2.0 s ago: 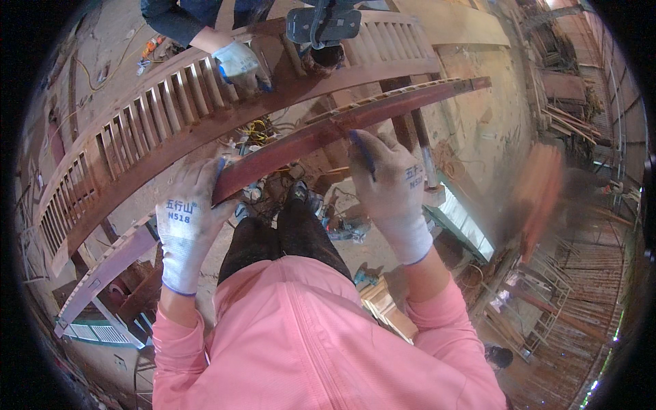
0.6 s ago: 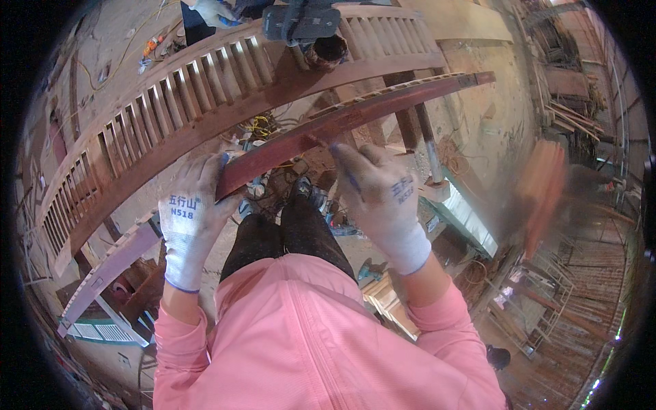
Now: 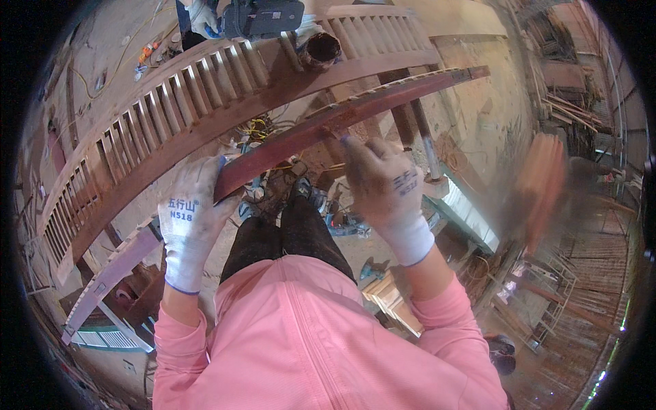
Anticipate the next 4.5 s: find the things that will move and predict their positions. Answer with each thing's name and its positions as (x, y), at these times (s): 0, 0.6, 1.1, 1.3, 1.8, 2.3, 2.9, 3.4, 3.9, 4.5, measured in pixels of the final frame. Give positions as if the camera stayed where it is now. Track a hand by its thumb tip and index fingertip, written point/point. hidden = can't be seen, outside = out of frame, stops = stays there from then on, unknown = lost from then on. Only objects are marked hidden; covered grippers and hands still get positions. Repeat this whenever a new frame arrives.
small metal putty knife: (337, 136) (323, 152) (364, 125) (375, 123) (360, 123) (357, 123) (361, 115) (375, 114) (361, 111) (350, 112)
right hand: (356, 161)/(353, 140) (341, 179)/(334, 154) (388, 123)/(377, 120) (393, 119)/(384, 117) (373, 147)/(370, 126) (370, 149)/(366, 126) (370, 140)/(369, 121) (390, 131)/(388, 113) (387, 134)/(379, 110) (396, 107)/(371, 108)

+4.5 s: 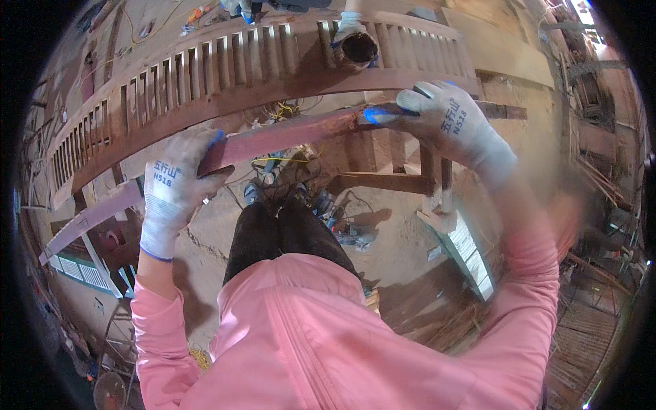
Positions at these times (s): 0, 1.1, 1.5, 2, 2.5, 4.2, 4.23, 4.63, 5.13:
small metal putty knife: (366, 118) (381, 112) (367, 117) (389, 119) (372, 116) (273, 100) (266, 91) (152, 153) (90, 211)
left hand: (222, 171)/(213, 132) (222, 175)/(210, 130) (219, 175)/(210, 132) (221, 173)/(211, 130) (224, 170)/(214, 126) (224, 170)/(214, 134) (214, 174)/(199, 135) (61, 219)/(59, 213) (63, 211)/(68, 207)
right hand: (416, 123)/(389, 119) (432, 126)/(388, 109) (422, 123)/(374, 114) (426, 129)/(397, 113) (403, 149)/(382, 117) (271, 128)/(279, 87) (272, 128)/(279, 88) (172, 149)/(168, 121) (101, 210)/(87, 212)

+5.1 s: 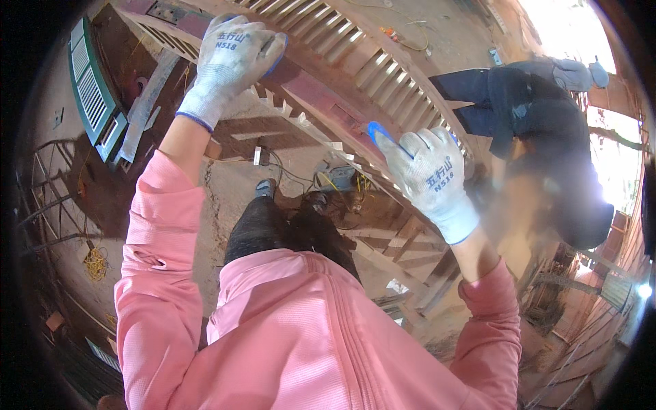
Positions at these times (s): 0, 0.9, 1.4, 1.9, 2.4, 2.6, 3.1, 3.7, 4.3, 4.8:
small metal putty knife: (370, 130) (375, 128) (357, 129) (368, 132) (364, 116) (356, 120) (354, 119) (357, 134) (366, 125) (371, 139)
left hand: (280, 37)/(268, 38) (273, 41)/(262, 49) stops
right hand: (398, 161)/(376, 130) (407, 154)/(391, 132) (389, 161)/(370, 131) (404, 160)/(382, 134) (393, 153)/(371, 118) (392, 155)/(368, 124) (388, 149)/(364, 122) (397, 163)/(371, 142) (403, 147)/(375, 125) (413, 160)/(383, 141)

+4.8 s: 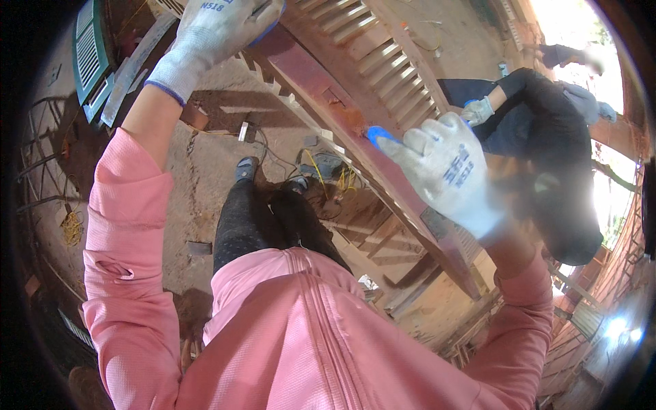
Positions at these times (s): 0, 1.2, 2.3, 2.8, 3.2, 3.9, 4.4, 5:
small metal putty knife: (367, 133) (332, 107) (352, 122) (344, 114) (359, 117) (359, 107) (329, 105) (352, 120)
right hand: (411, 164)/(380, 137) (377, 136)/(351, 114) (401, 150)/(368, 128) (384, 146)/(358, 119) (401, 135)/(371, 111) (407, 127)/(372, 108) (377, 132)/(348, 110) (398, 143)/(368, 123)

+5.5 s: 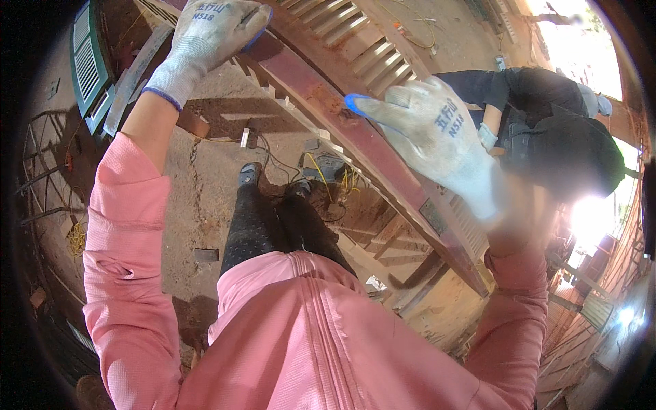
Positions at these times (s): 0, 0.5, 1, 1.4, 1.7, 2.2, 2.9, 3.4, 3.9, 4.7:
small metal putty knife: (348, 109) (352, 135) (334, 96) (369, 114) (372, 111) outside outside stops
left hand: (262, 16)/(250, 23) (262, 14)/(247, 23) (260, 13)/(245, 23) (259, 15)/(249, 11) (254, 12)/outside (254, 17)/(210, 29) (290, 36)/(214, 47) stops
right hand: (390, 130)/(361, 109) (399, 160)/(366, 138) (381, 114)/(349, 97) (404, 132)/(382, 108) (410, 137)/(387, 112) outside unknown

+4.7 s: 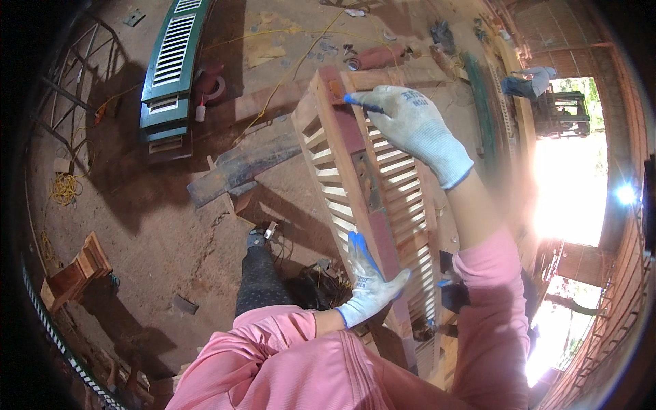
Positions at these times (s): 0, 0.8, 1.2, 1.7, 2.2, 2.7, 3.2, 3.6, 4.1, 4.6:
small metal putty knife: (343, 101) (332, 84) (342, 87) (343, 86) (349, 96) (342, 112) (335, 109) (338, 82) (343, 116) (420, 165)
right hand: (369, 107)/(352, 94) (360, 103)/(344, 86) (365, 98)/(349, 85) (367, 94)/(349, 80) (371, 110)/(356, 91) (372, 124)/(355, 106) (366, 122)/(350, 106) (362, 98)/(348, 81) (376, 130)/(357, 114) (438, 191)/(421, 164)

